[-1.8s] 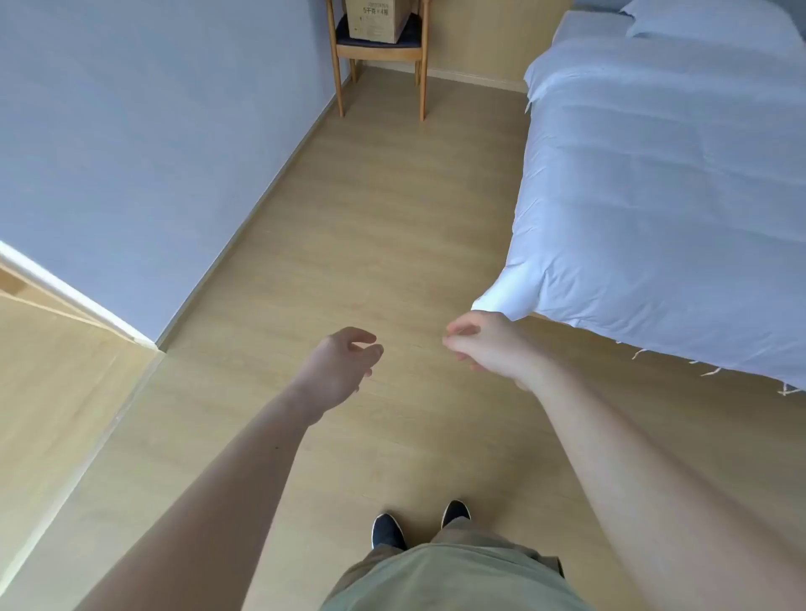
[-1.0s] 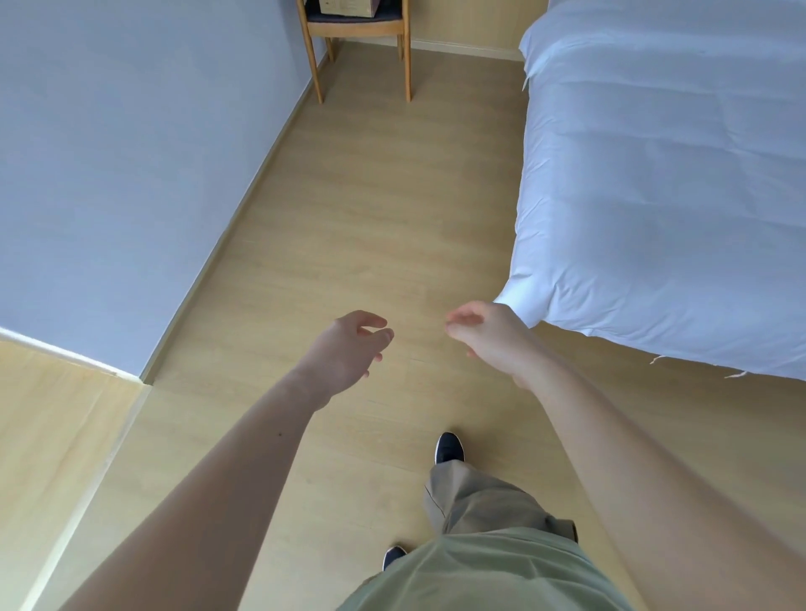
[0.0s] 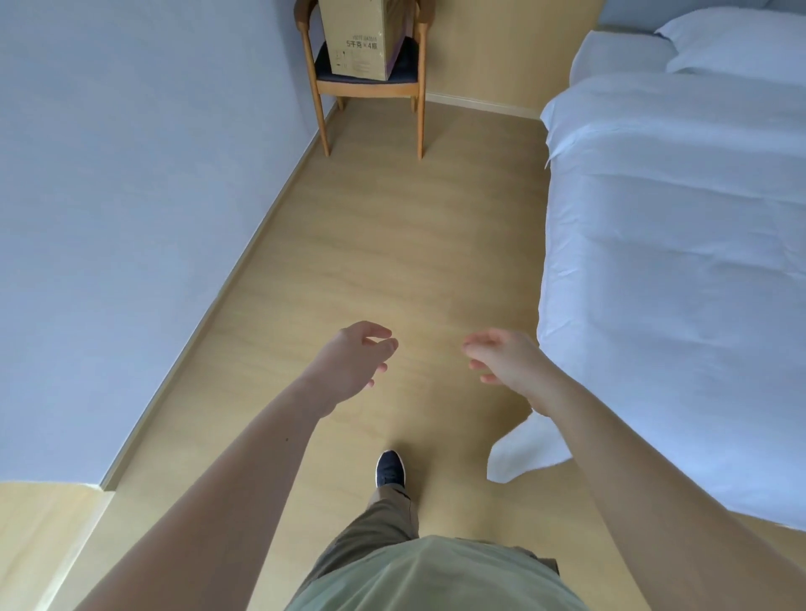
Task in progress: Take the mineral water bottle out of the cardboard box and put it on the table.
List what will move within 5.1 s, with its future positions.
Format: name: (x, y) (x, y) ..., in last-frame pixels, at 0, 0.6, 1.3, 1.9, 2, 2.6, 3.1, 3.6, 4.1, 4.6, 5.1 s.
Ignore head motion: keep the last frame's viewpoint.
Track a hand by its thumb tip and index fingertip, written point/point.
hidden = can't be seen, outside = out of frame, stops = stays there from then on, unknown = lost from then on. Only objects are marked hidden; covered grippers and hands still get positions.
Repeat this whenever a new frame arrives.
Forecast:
left hand: (393, 341)/(393, 336) (359, 220)/(361, 220) (389, 97)/(390, 102) (378, 37)/(381, 39) (374, 28)/(376, 31) outside outside outside outside outside outside
right hand: (465, 345)/(461, 344) (420, 215)/(418, 217) (426, 110)/(424, 112) (413, 55)/(413, 59) (405, 42)/(406, 51) outside/(383, 1) outside outside outside outside outside

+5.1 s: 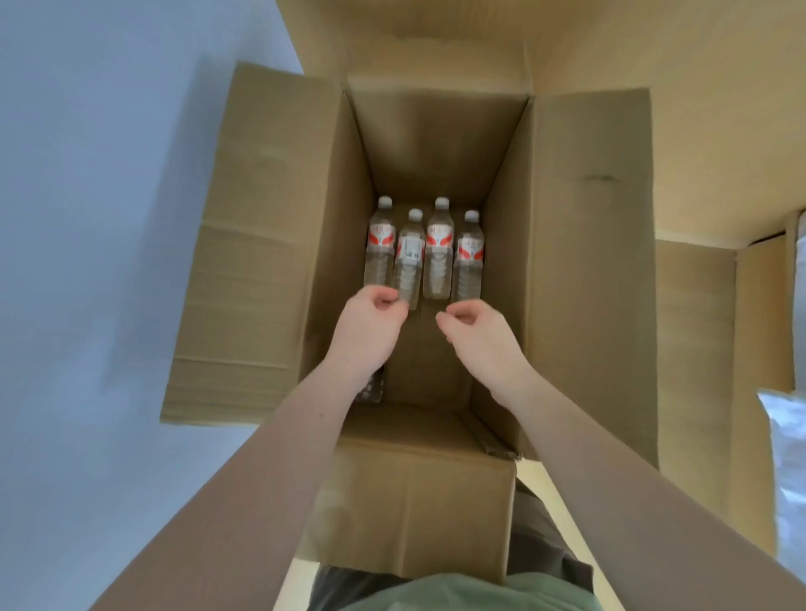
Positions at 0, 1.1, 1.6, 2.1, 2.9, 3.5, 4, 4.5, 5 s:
clear water bottle with green label: (373, 382) (373, 382) (373, 382) (367, 311) (376, 313) (372, 279) (356, 272) (246, 438) outside
left hand: (402, 294)/(397, 284) (386, 326)/(368, 324) (394, 323)/(361, 328) (396, 331)/(365, 329) (402, 331)/(366, 325) (408, 299)/(370, 285) (410, 288)/(358, 258) (398, 323)/(340, 261) (452, 415)/(424, 336)
right hand: (441, 307)/(446, 300) (400, 312)/(405, 313) (402, 311)/(406, 312) (406, 309)/(410, 312) (410, 300)/(414, 300) (410, 289)/(415, 289) (424, 268)/(424, 266) (444, 274)/(443, 267) (555, 374)/(554, 372)

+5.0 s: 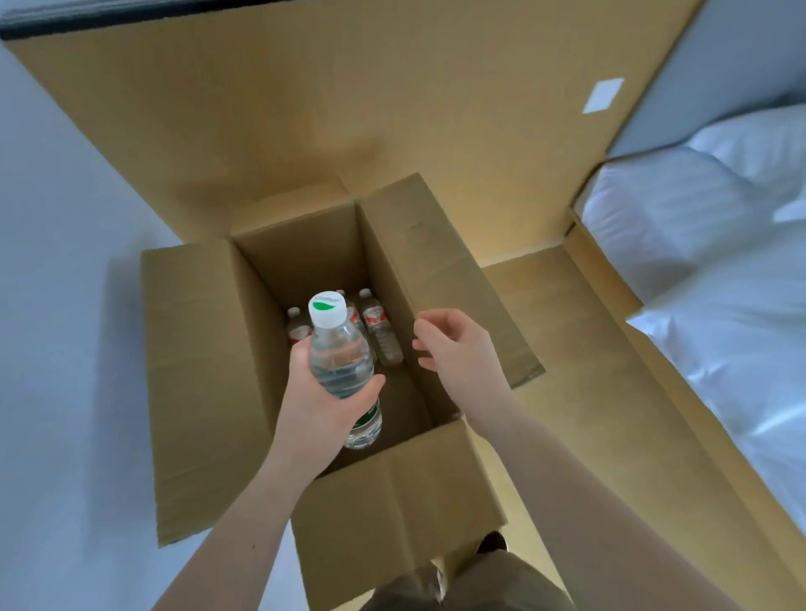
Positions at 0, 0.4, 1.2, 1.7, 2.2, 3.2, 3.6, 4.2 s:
clear water bottle with green label: (345, 374) (479, 382) outside outside outside hidden hidden hidden
left hand: (382, 385)/(336, 340) (508, 404)/(472, 351) outside/(805, 581) outside outside unknown
right hand: (416, 318)/(415, 317) (549, 384)/(540, 384) outside outside outside unknown

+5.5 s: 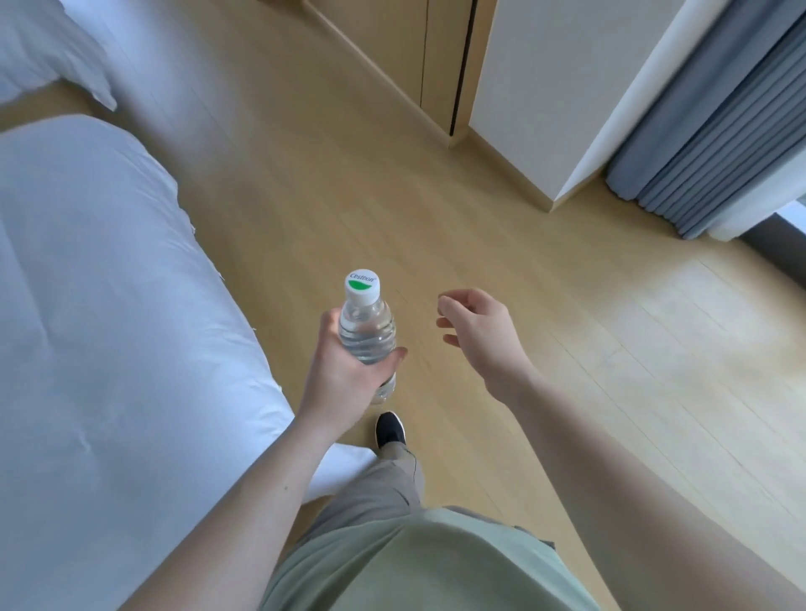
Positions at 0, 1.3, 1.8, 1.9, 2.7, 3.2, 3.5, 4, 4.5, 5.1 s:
clear water bottle with green label: (370, 338) (301, 21) outside outside outside outside outside outside outside outside
left hand: (404, 352)/(364, 317) (327, 28)/(292, 6) outside outside outside outside outside outside outside outside
right hand: (445, 302)/(436, 300) (336, 3)/(333, 11) outside outside outside outside outside outside outside outside

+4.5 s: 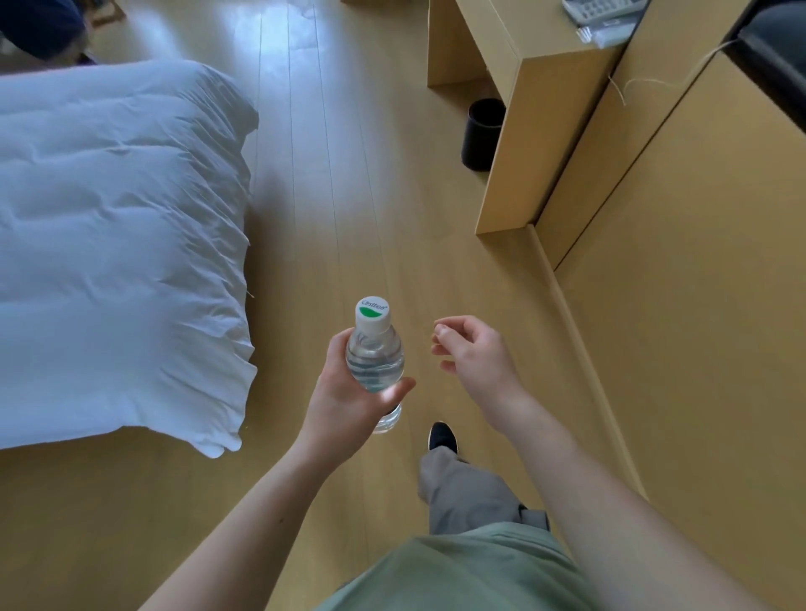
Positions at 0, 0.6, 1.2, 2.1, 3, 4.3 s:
clear water bottle with green label: (377, 364) (389, 194) (355, 77) outside outside outside
left hand: (414, 382)/(374, 334) (419, 205)/(385, 176) (376, 88)/(355, 65) outside outside outside
right hand: (440, 326)/(433, 327) (439, 176)/(433, 176) (398, 63)/(393, 66) outside outside outside

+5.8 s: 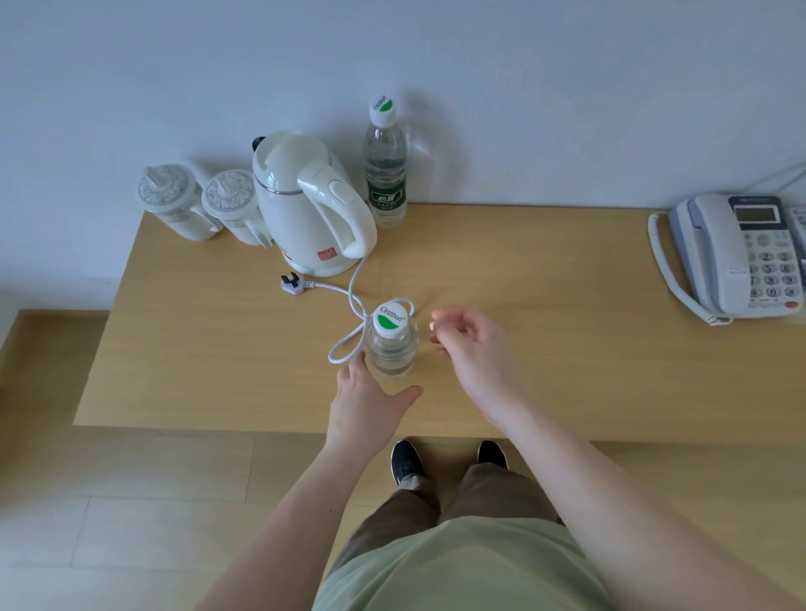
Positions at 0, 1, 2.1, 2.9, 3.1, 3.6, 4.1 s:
left hand: (421, 387)/(366, 352) (701, 406)/(692, 410) outside outside outside outside outside
right hand: (438, 324)/(428, 317) (742, 418)/(730, 404) outside outside outside outside outside

